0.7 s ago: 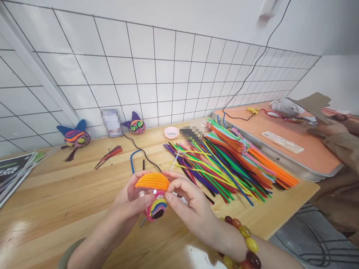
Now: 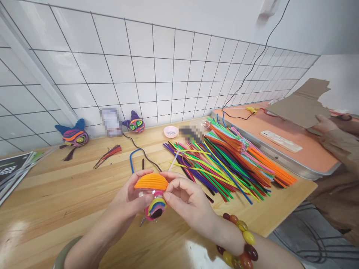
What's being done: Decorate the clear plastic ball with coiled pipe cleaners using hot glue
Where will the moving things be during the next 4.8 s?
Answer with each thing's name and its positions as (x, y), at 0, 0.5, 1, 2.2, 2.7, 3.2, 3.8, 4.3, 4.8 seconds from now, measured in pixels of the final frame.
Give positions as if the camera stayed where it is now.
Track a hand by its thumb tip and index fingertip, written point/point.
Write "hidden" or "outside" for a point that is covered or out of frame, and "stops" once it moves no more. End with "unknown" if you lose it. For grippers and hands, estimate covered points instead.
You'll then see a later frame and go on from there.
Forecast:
clear ball decorated with pipe cleaners: (153, 195) (151, 196) (150, 196) (150, 196) (143, 189) (116, 172) (104, 166) (105, 166) (123, 179)
left hand: (157, 190)/(154, 174) (153, 188)/(155, 175) (150, 188)/(152, 174) (152, 185)/(154, 171) (142, 180)/(144, 165) (113, 164)/(115, 158) (95, 160)/(101, 153) (96, 159)/(103, 152) (121, 172)/(124, 155)
right hand: (163, 195)/(164, 200) (167, 191)/(165, 190) (167, 198)/(155, 192) (164, 201)/(155, 188) (179, 172)/(174, 166) (164, 187)/(167, 193) unknown

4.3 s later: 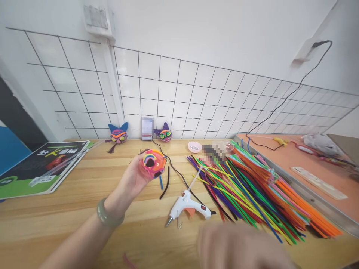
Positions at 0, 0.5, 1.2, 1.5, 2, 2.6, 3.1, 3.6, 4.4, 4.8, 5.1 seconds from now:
clear ball decorated with pipe cleaners: (153, 163) (169, 176) (164, 173) (163, 175) (168, 180) (169, 180) (169, 180) (169, 180) (168, 179) (167, 178) (161, 171)
white hot glue gun: (186, 203) (186, 203) (193, 189) (208, 180) (206, 185) (207, 187) (207, 187) (207, 186) (208, 184) (209, 183) (209, 173)
left hand: (149, 156)/(153, 152) (170, 170)/(169, 158) (161, 164)/(163, 154) (163, 163)/(165, 157) (170, 171)/(169, 162) (171, 172)/(170, 163) (171, 172)/(170, 163) (171, 171)/(170, 162) (169, 171)/(170, 162) (166, 168)/(167, 160) (158, 159)/(161, 156)
right hand: (214, 253)/(201, 241) (191, 184)/(192, 191) (195, 197)/(198, 201) (205, 188)/(201, 194) (205, 188)/(199, 196) (203, 191)/(203, 198) (204, 191)/(207, 200) unknown

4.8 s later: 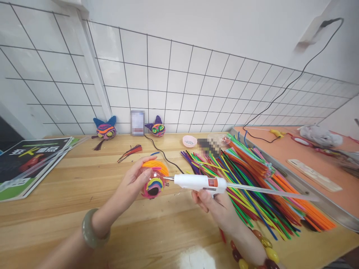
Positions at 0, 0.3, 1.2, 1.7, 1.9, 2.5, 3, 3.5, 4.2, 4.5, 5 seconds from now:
clear ball decorated with pipe cleaners: (154, 179) (149, 171) (172, 192) (175, 195) (175, 195) (174, 193) (173, 193) (173, 192) (173, 192) (173, 192) (171, 196)
white hot glue gun: (201, 184) (202, 173) (191, 198) stops
left hand: (153, 168)/(156, 158) (144, 158)/(149, 154) (172, 185)/(172, 173) (176, 194)/(175, 176) (175, 195)/(174, 176) (176, 195)/(173, 175) (176, 193)/(172, 173) (172, 188)/(171, 173) (173, 188)/(172, 173) (170, 184)/(172, 172) (173, 185)/(171, 177)
right hand: (199, 188)/(196, 200) (208, 172)/(196, 189) (188, 192)/(182, 188) (187, 192)/(183, 192) (188, 191)/(185, 194) (188, 191)/(185, 195) (188, 194)/(182, 195) (190, 197)/(180, 192) (186, 204)/(180, 192) (176, 211)/(180, 193) (173, 213)/(176, 196)

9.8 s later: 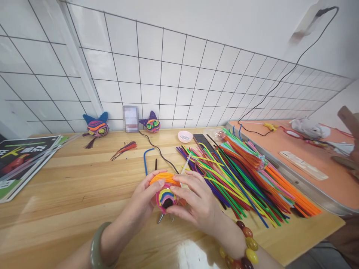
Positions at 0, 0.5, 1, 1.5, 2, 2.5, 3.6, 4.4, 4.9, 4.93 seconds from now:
clear ball decorated with pipe cleaners: (165, 191) (166, 191) (163, 191) (161, 190) (148, 178) (146, 177) (151, 180) stops
white hot glue gun: (183, 194) (183, 194) (183, 194) (183, 194) (174, 195) (179, 192) (197, 181) stops
left hand: (168, 179)/(168, 174) (165, 180)/(167, 171) (169, 182)/(165, 172) (165, 180)/(162, 169) (152, 168)/(151, 154) (148, 168)/(148, 155) (154, 172)/(154, 159) stops
right hand: (170, 209)/(171, 191) (170, 208)/(172, 189) (167, 207)/(167, 188) (177, 196)/(176, 178) (181, 194)/(184, 197) (182, 202)/(185, 199) (189, 188)/(188, 180) stops

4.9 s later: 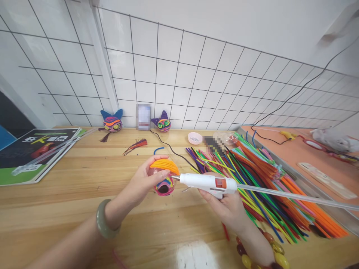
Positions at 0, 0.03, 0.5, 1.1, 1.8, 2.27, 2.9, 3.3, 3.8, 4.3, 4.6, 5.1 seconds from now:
clear ball decorated with pipe cleaners: (164, 177) (164, 177) (164, 177) (165, 177) (160, 171) (170, 183) (174, 190) (174, 192) stops
white hot glue gun: (210, 184) (210, 184) (210, 185) (210, 184) (186, 202) (189, 201) stops
left hand: (170, 171)/(169, 158) (170, 171)/(169, 158) (171, 171)/(169, 158) (170, 171)/(169, 158) (163, 165)/(162, 153) (175, 177)/(174, 164) (179, 183)/(179, 169) (180, 184)/(178, 170) stops
right hand: (201, 189)/(200, 183) (201, 189)/(200, 182) (201, 190)/(199, 180) (201, 189)/(199, 180) (188, 197)/(197, 211) (188, 198)/(185, 184) (183, 203)/(180, 192) (182, 206)/(180, 194) (180, 207)/(179, 197) stops

